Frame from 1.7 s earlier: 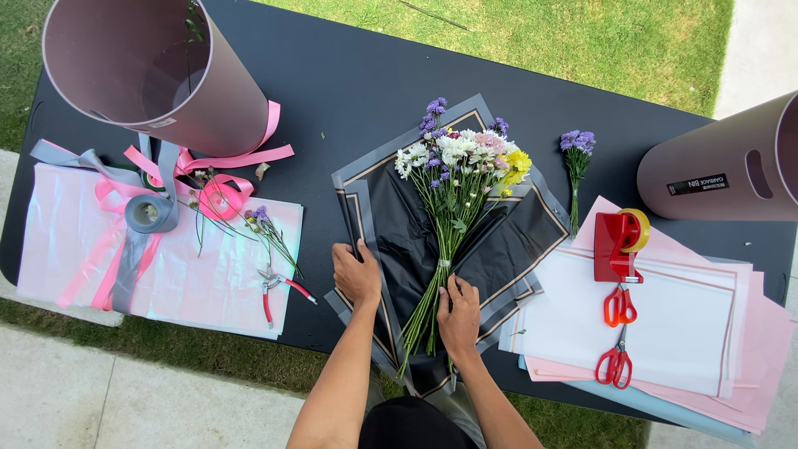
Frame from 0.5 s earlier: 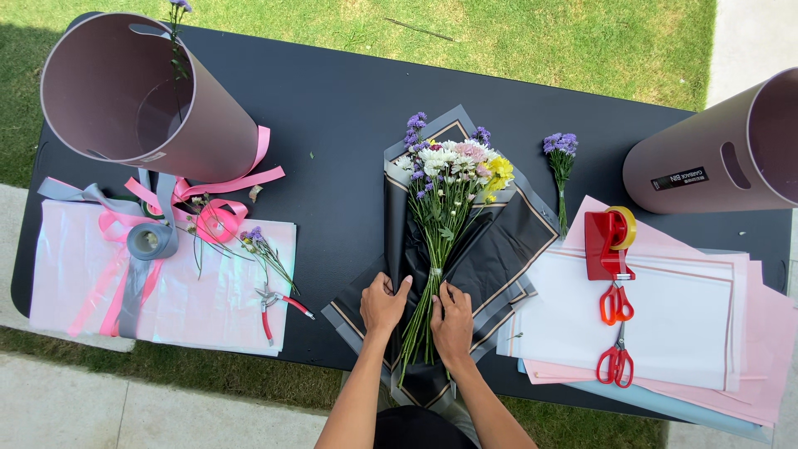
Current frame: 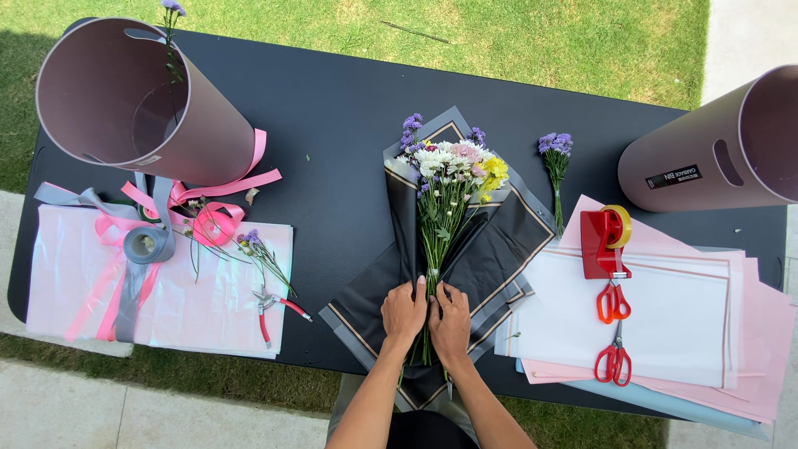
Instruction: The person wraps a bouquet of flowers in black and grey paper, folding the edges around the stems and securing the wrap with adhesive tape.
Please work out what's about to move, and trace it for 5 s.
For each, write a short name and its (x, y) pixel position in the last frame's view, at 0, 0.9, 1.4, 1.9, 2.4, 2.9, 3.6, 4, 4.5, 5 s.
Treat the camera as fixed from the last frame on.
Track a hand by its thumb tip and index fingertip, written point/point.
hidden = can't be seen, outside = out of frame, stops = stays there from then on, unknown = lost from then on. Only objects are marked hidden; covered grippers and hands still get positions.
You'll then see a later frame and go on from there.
left hand: (418, 280)/(417, 299) (432, 282)/(426, 275) (415, 283)/(405, 270) (381, 270)/(390, 272) (399, 267)/(385, 264) (418, 272)/(395, 266) (419, 285)/(413, 294) (426, 286)/(418, 292) (428, 287)/(424, 290) (426, 282)/(423, 287)
right hand: (436, 305)/(440, 292) (446, 284)/(446, 280) (444, 285)/(444, 280) (437, 286)/(437, 281) stops

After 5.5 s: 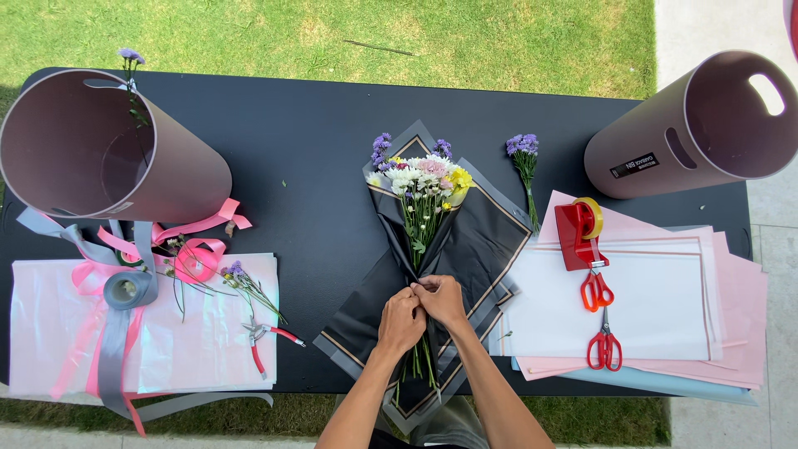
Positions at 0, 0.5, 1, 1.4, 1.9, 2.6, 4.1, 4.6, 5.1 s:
left hand: (417, 307)/(422, 314) (412, 294)/(398, 280) (410, 293)/(398, 280) (413, 293)/(397, 277) (409, 298)/(408, 298) (405, 296)/(401, 290) (427, 287)/(412, 280) (427, 288)/(409, 283) (434, 289)/(417, 285)
right hand: (417, 287)/(419, 282) (417, 289)/(427, 289) (415, 289)/(425, 289) (423, 288)/(440, 285) (415, 287)/(421, 288) (411, 286)/(413, 285) (429, 290)/(433, 289) (433, 292)/(436, 289) (450, 297)/(454, 289)

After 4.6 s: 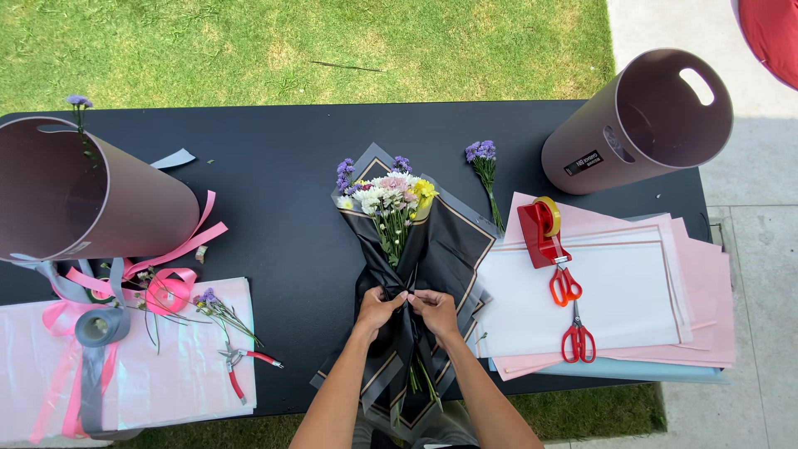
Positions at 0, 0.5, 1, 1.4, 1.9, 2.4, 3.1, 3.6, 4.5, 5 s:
bouquet of mixed flowers: (391, 228) (394, 226) (405, 219) (408, 220) (407, 219) (406, 220) (415, 221) stops
black and grey wrapping paper: (399, 278) (405, 278) (422, 271) (428, 270) (427, 270) (427, 272) (436, 274) stops
strip of clear adhesive tape: hidden hidden hidden (550, 235) (566, 263) (545, 276) (460, 288) (463, 286) (457, 290) (450, 292)
left hand: (405, 294)/(388, 291) (411, 294)/(396, 292) (440, 284)/(421, 288) (450, 282)/(428, 288) (449, 281)/(424, 285) (449, 280)/(424, 285) (453, 288)/(428, 282) (458, 287)/(439, 281) (458, 287)/(431, 283) (459, 287)/(437, 281)
right hand: (411, 297)/(415, 294) (427, 300)/(431, 292) (558, 241)/(559, 238) (555, 238)/(553, 243) (573, 274)/(570, 286) (548, 281)/(548, 289) (465, 288)/(468, 291) (469, 287)/(472, 289) (461, 289)/(474, 287) (460, 288)/(470, 288)

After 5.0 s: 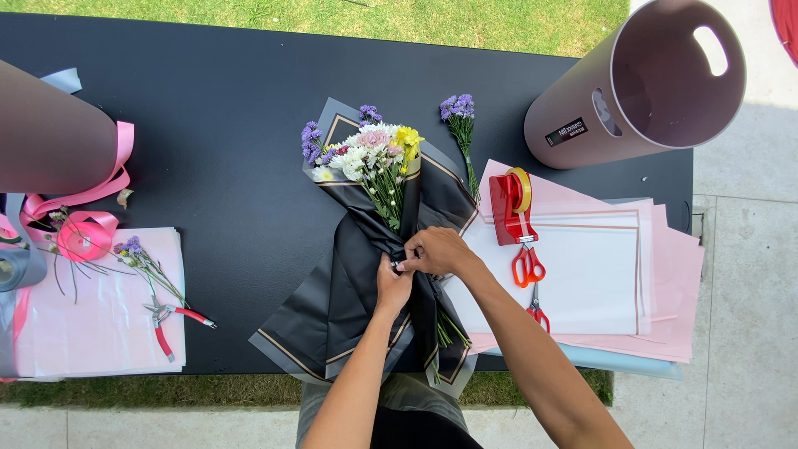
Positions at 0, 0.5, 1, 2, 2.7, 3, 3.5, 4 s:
bouquet of mixed flowers: (382, 186) (380, 186) (379, 186) (386, 178) (386, 187) (387, 185) (349, 178) (350, 185)
black and grey wrapping paper: (398, 244) (398, 244) (399, 245) (399, 239) (390, 244) (384, 245) (348, 242) (341, 251)
strip of clear adhesive tape: (398, 266) (407, 257) (413, 255) (406, 251) hidden hidden hidden hidden
left hand: (414, 260)/(394, 250) (410, 263)/(393, 252) (397, 256)/(385, 258) (396, 250)/(397, 258) (378, 264)/(374, 258) (376, 268)/(367, 252) (333, 269)/(326, 254) (324, 349)/(316, 317)
right hand: (408, 263)/(419, 264) (412, 257)/(425, 257) (427, 252)/(430, 252) (418, 254)/(414, 252) (395, 258)/(402, 257) (387, 263)/(402, 251) (350, 260)/(372, 247) (349, 318)/(363, 292)

